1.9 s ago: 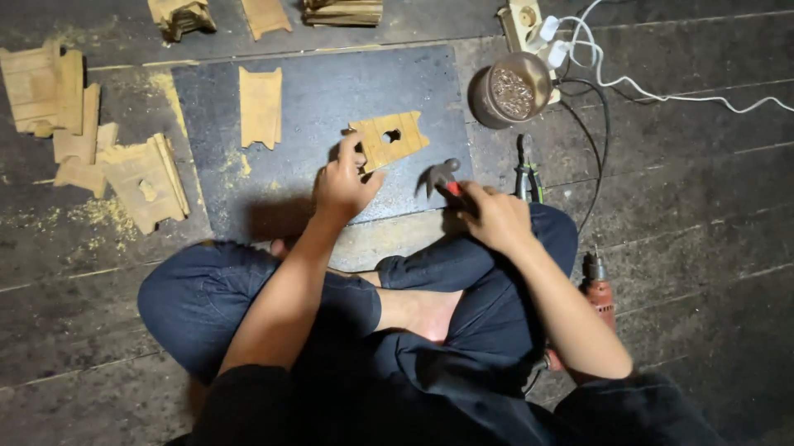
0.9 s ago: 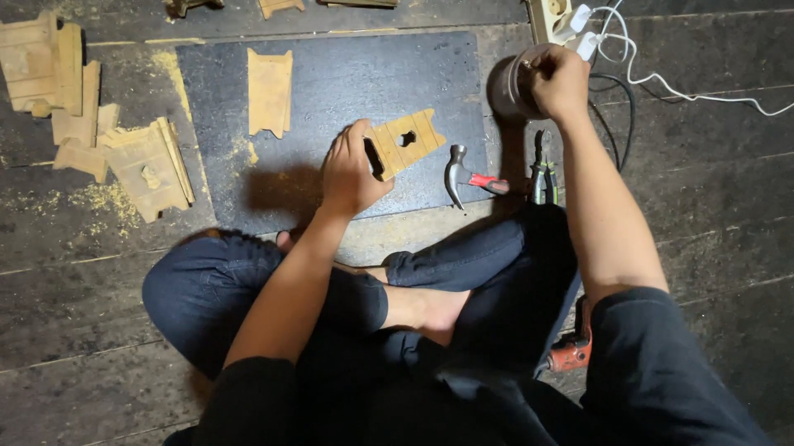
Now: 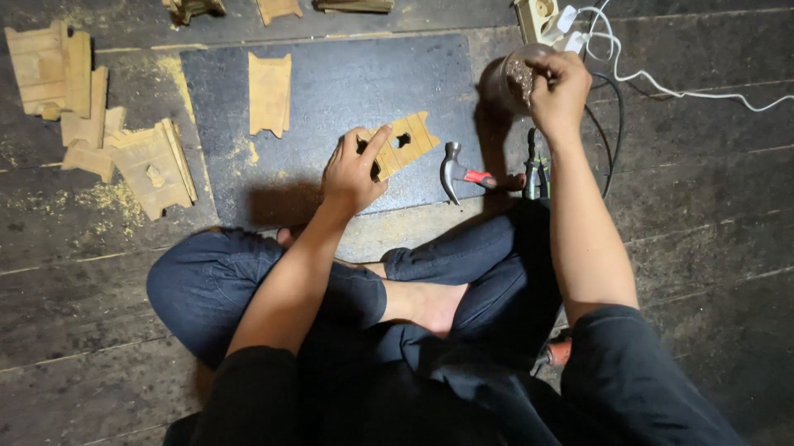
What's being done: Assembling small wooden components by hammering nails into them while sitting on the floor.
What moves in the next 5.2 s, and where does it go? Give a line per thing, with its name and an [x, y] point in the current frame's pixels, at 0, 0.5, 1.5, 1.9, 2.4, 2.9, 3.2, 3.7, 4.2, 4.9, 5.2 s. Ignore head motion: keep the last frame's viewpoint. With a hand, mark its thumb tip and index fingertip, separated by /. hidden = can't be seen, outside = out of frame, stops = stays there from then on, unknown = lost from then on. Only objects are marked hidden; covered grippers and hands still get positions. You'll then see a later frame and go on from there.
claw hammer with red handle: [468, 175] [468, 175] [468, 175] [468, 175] [465, 178] [462, 165] [470, 168] [458, 166] [430, 175] [466, 182] [452, 176]
left hand: [380, 181]/[388, 130] [388, 185]/[388, 130] [385, 182]/[386, 133] [383, 179]/[387, 132] [399, 179]/[391, 133] [395, 177]/[393, 134] [395, 174]/[394, 137] stops
right hand: [543, 76]/[529, 63] [472, 138]/[465, 114] [415, 170]/[400, 137] [407, 158]/[391, 147] [447, 188]/[447, 155] [464, 185]/[471, 171] [472, 195]/[472, 177] [456, 193]/[459, 177] [435, 201]/[435, 178] [465, 211]/[472, 186] [454, 205]/[458, 181]

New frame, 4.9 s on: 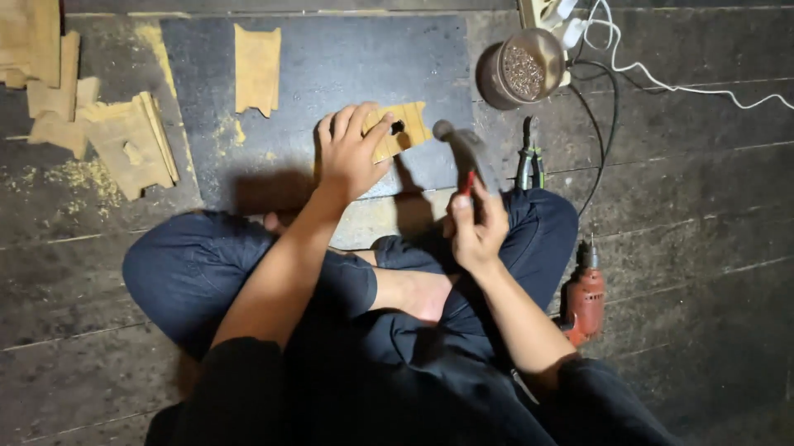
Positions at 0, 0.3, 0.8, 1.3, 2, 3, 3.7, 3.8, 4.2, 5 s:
claw hammer with red handle: [469, 171] [454, 165] [481, 166] [450, 160] [476, 168] [498, 147] stops
three-sided wooden assembly with cutout: [395, 129] [396, 127] [397, 123] [393, 122] [394, 132] [392, 135] [389, 147] stops
plain notched wooden panel: [257, 69] [257, 69] [257, 69] [257, 69] [257, 69] [257, 69] [344, 67] [380, 91] [397, 124] [232, 65]
left hand: [390, 155]/[393, 117] [389, 153]/[393, 117] [390, 155]/[391, 114] [389, 152]/[391, 113] [383, 168]/[391, 123] [292, 82]/[267, 73] [335, 85]/[327, 79] [381, 121]/[370, 101] [404, 144]/[385, 126] [177, 64]/[115, 38]
right hand: [464, 201]/[472, 175] [452, 194]/[458, 169] [484, 197]/[485, 170] [457, 178]/[450, 163] [482, 187]/[479, 171] [406, 161]/[403, 157] [405, 157]/[436, 104] [390, 163]/[430, 94] [415, 146]/[427, 125] [478, 170]/[482, 154]

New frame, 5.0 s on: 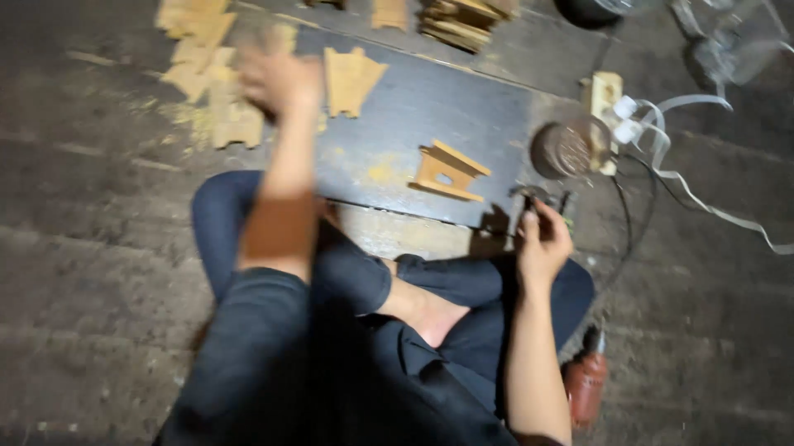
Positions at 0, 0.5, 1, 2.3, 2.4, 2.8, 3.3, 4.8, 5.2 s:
three-sided wooden assembly with cutout: [447, 172] [447, 172] [447, 172] [477, 178] [473, 175] [476, 172] [478, 173] [466, 170] [465, 170]
grooved wooden panel with cutout: [236, 116] [240, 80] [345, 58] [480, 169] [478, 168] [481, 167] [483, 169] [472, 165] [471, 164]
left hand: [307, 61]/[271, 30] [227, 87]/[220, 71] [348, 53]/[319, 40] [447, 191]/[467, 146] [449, 194]/[469, 146] [469, 193]/[495, 156] [465, 191]/[494, 154] [459, 188]/[480, 154] [465, 187]/[478, 153]
right hand: [530, 218]/[537, 205] [516, 204]/[523, 192] [509, 199]/[523, 182] [478, 198]/[497, 152] [521, 173]/[537, 146] [582, 155]/[583, 148] [598, 151]/[601, 145] [487, 182]/[485, 183] [486, 180]/[485, 181]

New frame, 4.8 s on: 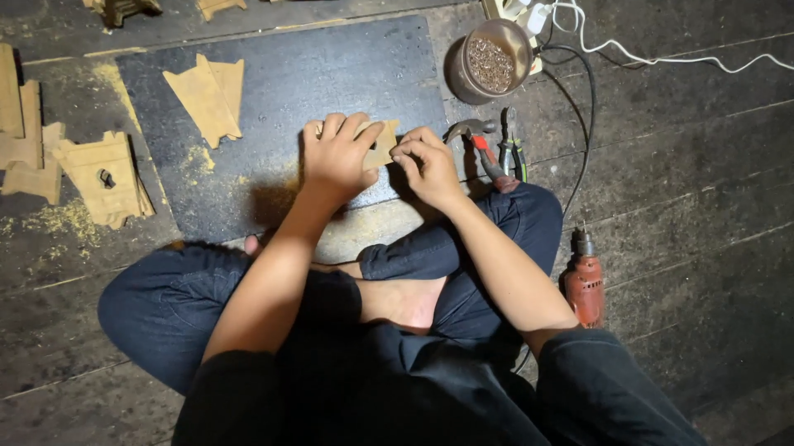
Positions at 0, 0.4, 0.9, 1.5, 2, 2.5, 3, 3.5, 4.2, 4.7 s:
claw hammer with red handle: [481, 146] [481, 146] [481, 146] [481, 146] [481, 146] [481, 146] [481, 146] [481, 146] [481, 139] [466, 138]
right hand: [395, 156]/[394, 157] [392, 154]/[392, 156] [393, 156]/[395, 159] [393, 158]/[395, 160] [387, 158]/[384, 155] [386, 163]/[383, 143] [380, 156]/[384, 145] [437, 139]/[448, 127] [477, 152]/[480, 144] [459, 157]/[457, 138]

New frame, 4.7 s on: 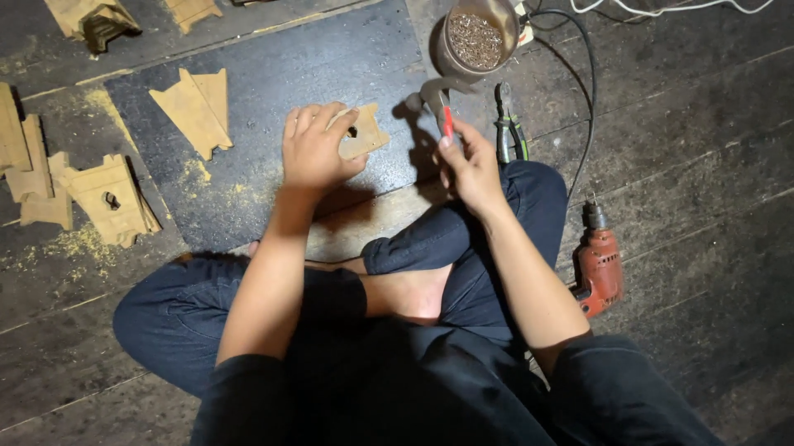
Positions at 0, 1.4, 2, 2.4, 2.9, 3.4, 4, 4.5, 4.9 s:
claw hammer with red handle: [447, 119] [416, 150] [409, 152] [410, 156] [421, 155] [472, 124] [494, 137] stops
left hand: [364, 156]/[355, 113] [369, 158]/[358, 111] [366, 154]/[357, 113] [366, 154]/[357, 111] [363, 151]/[354, 121] [348, 149]/[357, 122] [374, 155]/[369, 113] [356, 162]/[354, 95] [354, 160]/[357, 106]
right hand: [447, 139]/[444, 119] [414, 174]/[415, 153] [408, 179]/[412, 152] [407, 184]/[406, 171] [417, 182]/[415, 171] [475, 155]/[480, 122] [489, 88]/[505, 73] [500, 50]/[491, 40] [511, 17]/[517, 15]

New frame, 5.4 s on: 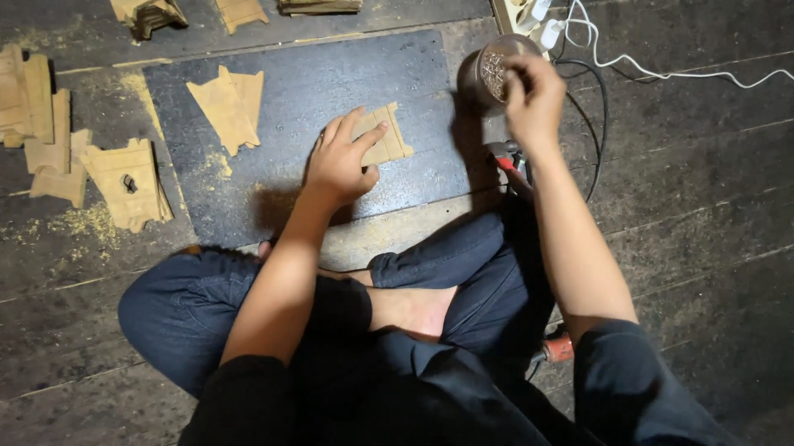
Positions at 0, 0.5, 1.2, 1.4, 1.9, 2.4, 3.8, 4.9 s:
claw hammer with red handle: [507, 165] [507, 165] [507, 165] [507, 165] [507, 165] [507, 165] [438, 160] [424, 169]
right hand: [512, 78]/[506, 64] [409, 149]/[396, 134] [404, 149]/[393, 136] [406, 149]/[393, 145] [402, 167]/[392, 140] [408, 162]/[399, 141] [428, 186]/[427, 178] [423, 190]/[422, 171]

